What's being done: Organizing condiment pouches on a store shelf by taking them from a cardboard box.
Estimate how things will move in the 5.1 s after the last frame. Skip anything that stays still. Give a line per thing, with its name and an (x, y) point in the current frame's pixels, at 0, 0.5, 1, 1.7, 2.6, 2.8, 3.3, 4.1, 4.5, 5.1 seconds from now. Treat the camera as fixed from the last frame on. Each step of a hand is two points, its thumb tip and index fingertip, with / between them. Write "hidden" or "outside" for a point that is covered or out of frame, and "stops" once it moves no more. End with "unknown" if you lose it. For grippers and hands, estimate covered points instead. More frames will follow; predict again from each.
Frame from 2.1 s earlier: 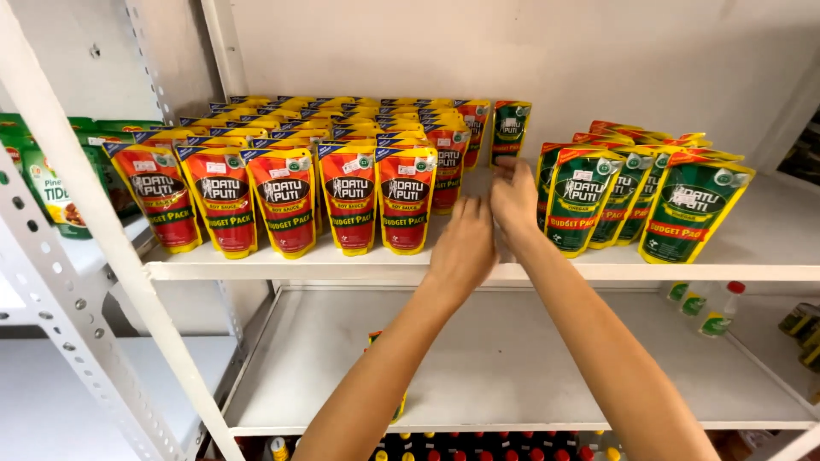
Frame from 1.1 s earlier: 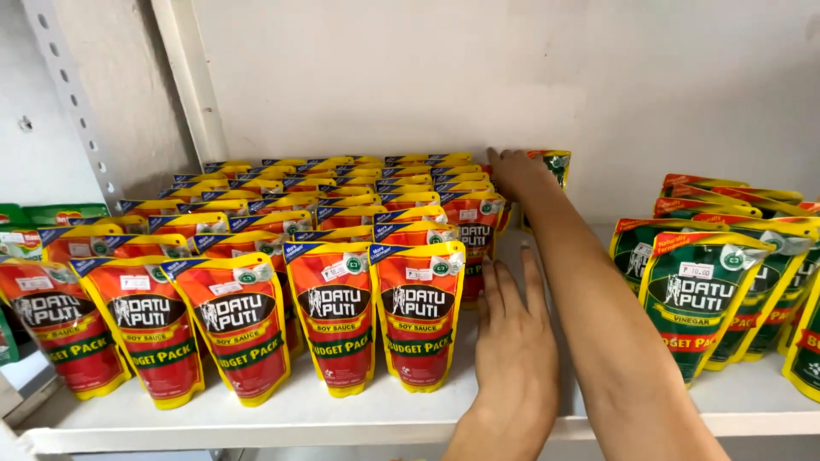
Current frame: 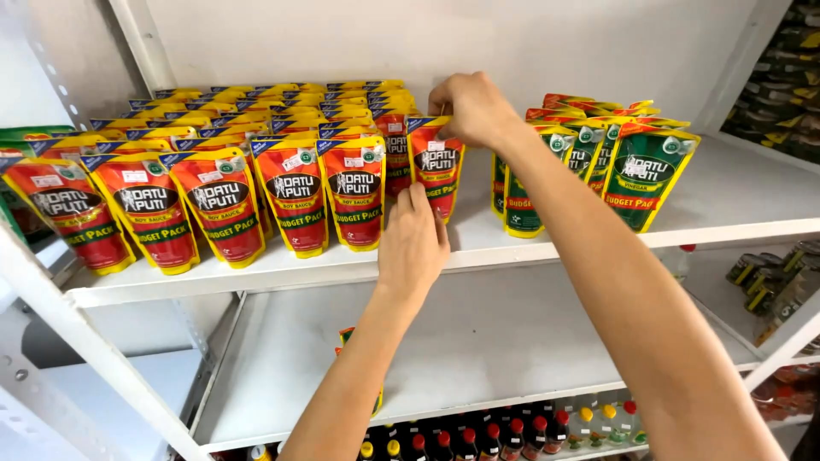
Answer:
red Datu Puti soy sauce pouch: (437, 166) (419, 164) (412, 154) (412, 159) (413, 158) (416, 157) (418, 155) hidden hidden hidden
left hand: (437, 215)/(420, 193) (446, 219)/(415, 213) (456, 225)/(415, 218) (456, 225)/(421, 223) (457, 224)/(420, 221) (458, 224)/(423, 222) (462, 228)/(426, 228) outside outside outside
right hand: (441, 141)/(437, 114) (426, 193)/(443, 150) (419, 204)/(420, 182) (436, 196)/(418, 170) (434, 194)/(422, 173) (425, 195)/(422, 178) (421, 208)/(430, 180) outside outside outside

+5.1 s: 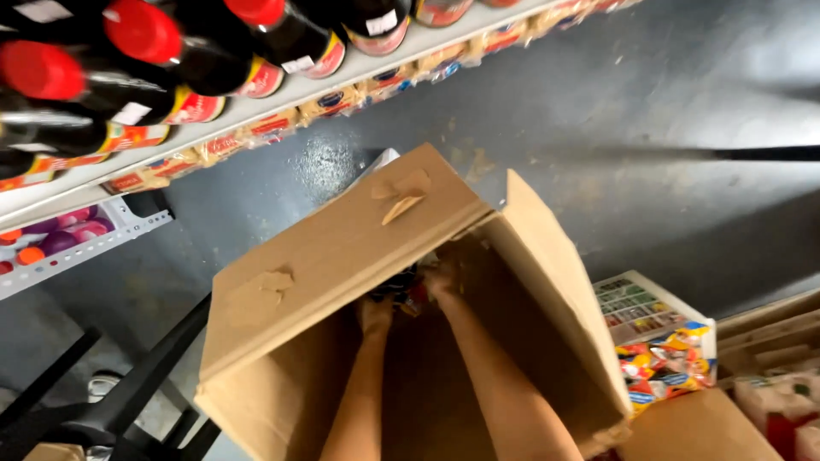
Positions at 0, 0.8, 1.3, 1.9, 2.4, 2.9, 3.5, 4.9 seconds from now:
red Datu Puti soy sauce pouch: hidden hidden hidden hidden hidden (417, 266) (421, 330) hidden
dark striped cloth: (398, 284) (409, 296) (416, 303) (400, 286) (469, 264) (469, 253) (485, 322) hidden
left hand: (395, 285)/(364, 273) (396, 271)/(376, 256) (393, 276)/(387, 263) (405, 263)/(386, 243) (411, 271)/(388, 241) (418, 279)/(401, 242) (441, 341)/(433, 324) unknown
right hand: (420, 268)/(432, 245) (425, 252)/(429, 248) (420, 268)/(418, 252) (409, 301)/(411, 250) (468, 250)/(504, 237) (462, 259)/(488, 239) (486, 342)/(521, 299) unknown

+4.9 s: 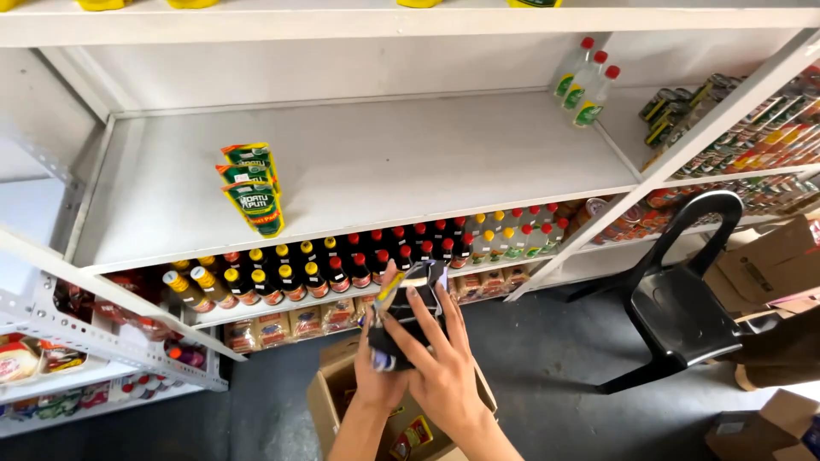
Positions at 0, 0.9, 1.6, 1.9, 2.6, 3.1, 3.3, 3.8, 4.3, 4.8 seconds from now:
red Datu Puti soy sauce pouch: (391, 295) (399, 304) (389, 299) (384, 317) (378, 312) (356, 318) (355, 320) (414, 315) (379, 322) (377, 338)
dark striped cloth: (407, 320) (452, 356) (431, 333) (452, 336) (392, 354) (402, 384) (397, 390) (390, 411) hidden hidden
left hand: (362, 305)/(396, 271) (336, 280)/(371, 235) (374, 309)/(381, 271) (359, 308)/(368, 278) (353, 325)/(396, 315) (319, 311)/(360, 294) (320, 311)/(356, 297) (376, 314)/(377, 292) (367, 321)/(388, 304) (372, 338)/(386, 316)
right hand: (411, 357)/(387, 317) (469, 343)/(457, 329) (417, 350)/(439, 314) (440, 354)/(453, 316) (407, 388)/(379, 342) (413, 415)/(391, 379) (411, 416)/(399, 368) (432, 364)/(431, 334) (406, 370)/(435, 340) (408, 364)/(410, 349)

